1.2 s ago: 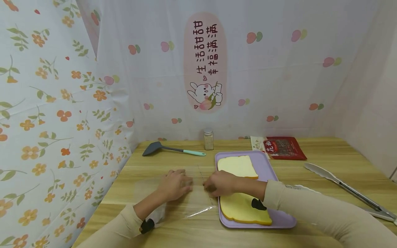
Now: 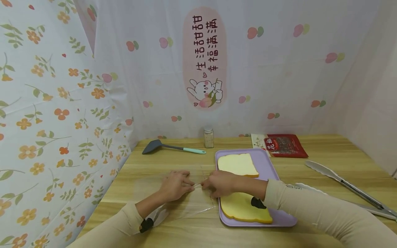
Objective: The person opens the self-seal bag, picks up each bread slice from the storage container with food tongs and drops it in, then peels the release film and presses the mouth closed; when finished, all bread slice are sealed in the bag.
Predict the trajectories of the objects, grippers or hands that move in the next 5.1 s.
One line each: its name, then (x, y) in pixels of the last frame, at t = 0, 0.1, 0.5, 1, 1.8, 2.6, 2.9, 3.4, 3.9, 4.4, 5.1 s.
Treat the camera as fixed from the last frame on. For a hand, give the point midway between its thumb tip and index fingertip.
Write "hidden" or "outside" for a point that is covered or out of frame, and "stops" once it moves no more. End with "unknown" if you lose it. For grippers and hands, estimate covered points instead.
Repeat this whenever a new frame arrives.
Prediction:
left hand: (196, 187) (196, 188) (196, 187) (194, 184) (191, 179) (188, 176) (186, 172) (183, 173) (182, 172) (182, 171) (186, 175)
right hand: (210, 195) (210, 195) (209, 193) (212, 197) (204, 194) (195, 194) (194, 194) (200, 193) (203, 189) (204, 188) (226, 178)

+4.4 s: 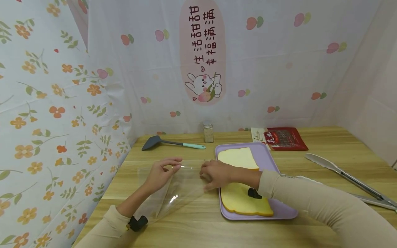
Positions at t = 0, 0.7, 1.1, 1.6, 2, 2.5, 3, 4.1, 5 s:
metal tongs with white tips: (355, 181) (355, 181) (355, 181) (355, 181) (355, 181) (355, 181) (348, 186) (323, 191) (305, 198)
left hand: (182, 167) (186, 171) (188, 173) (188, 173) (189, 174) stops
right hand: (205, 183) (226, 174) (251, 173) (286, 172) (311, 173) (328, 178) (329, 180) (302, 189) (285, 200)

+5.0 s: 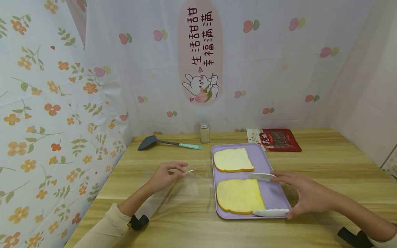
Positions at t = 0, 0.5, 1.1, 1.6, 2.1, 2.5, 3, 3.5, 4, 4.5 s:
metal tongs with white tips: (299, 195) (298, 194) (294, 188) (291, 186) (292, 183) (281, 178) (263, 177) (251, 176) (247, 173) (243, 176)
yellow bread slice: (241, 196) (241, 196) (240, 193) (239, 193) (240, 190) (232, 182) (214, 182) (203, 181) (200, 178) (196, 183)
right hand: (279, 199) (278, 198) (276, 193) (273, 193) (275, 190) (267, 185) (247, 185) (236, 184) (232, 183) (227, 185)

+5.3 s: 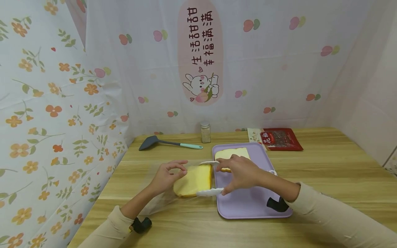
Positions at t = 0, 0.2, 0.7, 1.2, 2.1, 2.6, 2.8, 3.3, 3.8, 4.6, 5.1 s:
metal tongs with white tips: (238, 176) (236, 177) (231, 181) (227, 183) (228, 182) (234, 182) (237, 182) (247, 182) (263, 181) (274, 170) (275, 160)
yellow bread slice: (192, 180) (191, 179) (187, 188) (184, 189) (185, 194) stops
right hand: (221, 184) (220, 184) (217, 189) (213, 190) (214, 189) (220, 190) (223, 189) (232, 189) (247, 185) (260, 170) (262, 161)

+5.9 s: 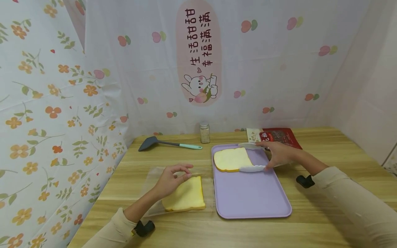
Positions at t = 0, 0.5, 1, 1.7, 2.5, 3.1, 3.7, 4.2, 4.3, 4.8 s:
metal tongs with white tips: (274, 156) (274, 157) (275, 156) (276, 156) (277, 157) (279, 159) (284, 170) (280, 181) (277, 182) (269, 179)
pale bread slice with brown crust: (233, 159) (233, 159) (233, 159) (232, 160) (231, 161) (232, 161) (232, 172) (227, 187) (225, 188) (217, 185)
right hand: (261, 157) (266, 157) (269, 157) (269, 156) (269, 157) (273, 158) (278, 170) (273, 181) (271, 182) (262, 179)

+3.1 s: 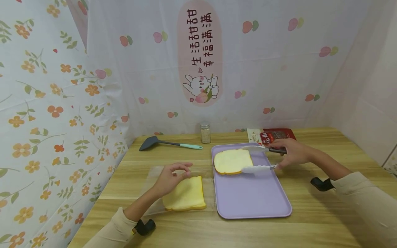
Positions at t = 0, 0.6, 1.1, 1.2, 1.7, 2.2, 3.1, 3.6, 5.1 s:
metal tongs with white tips: (279, 159) (285, 170) (281, 181) (278, 182) (269, 179) (268, 181) (258, 186) (256, 185) (237, 186)
pale bread slice with brown crust: (233, 161) (233, 171) (228, 186) (226, 187) (218, 184) (218, 185) (208, 185) (207, 181) (190, 186)
right hand: (273, 159) (279, 170) (273, 181) (271, 182) (262, 179) (262, 181) (253, 186) (251, 185) (231, 187)

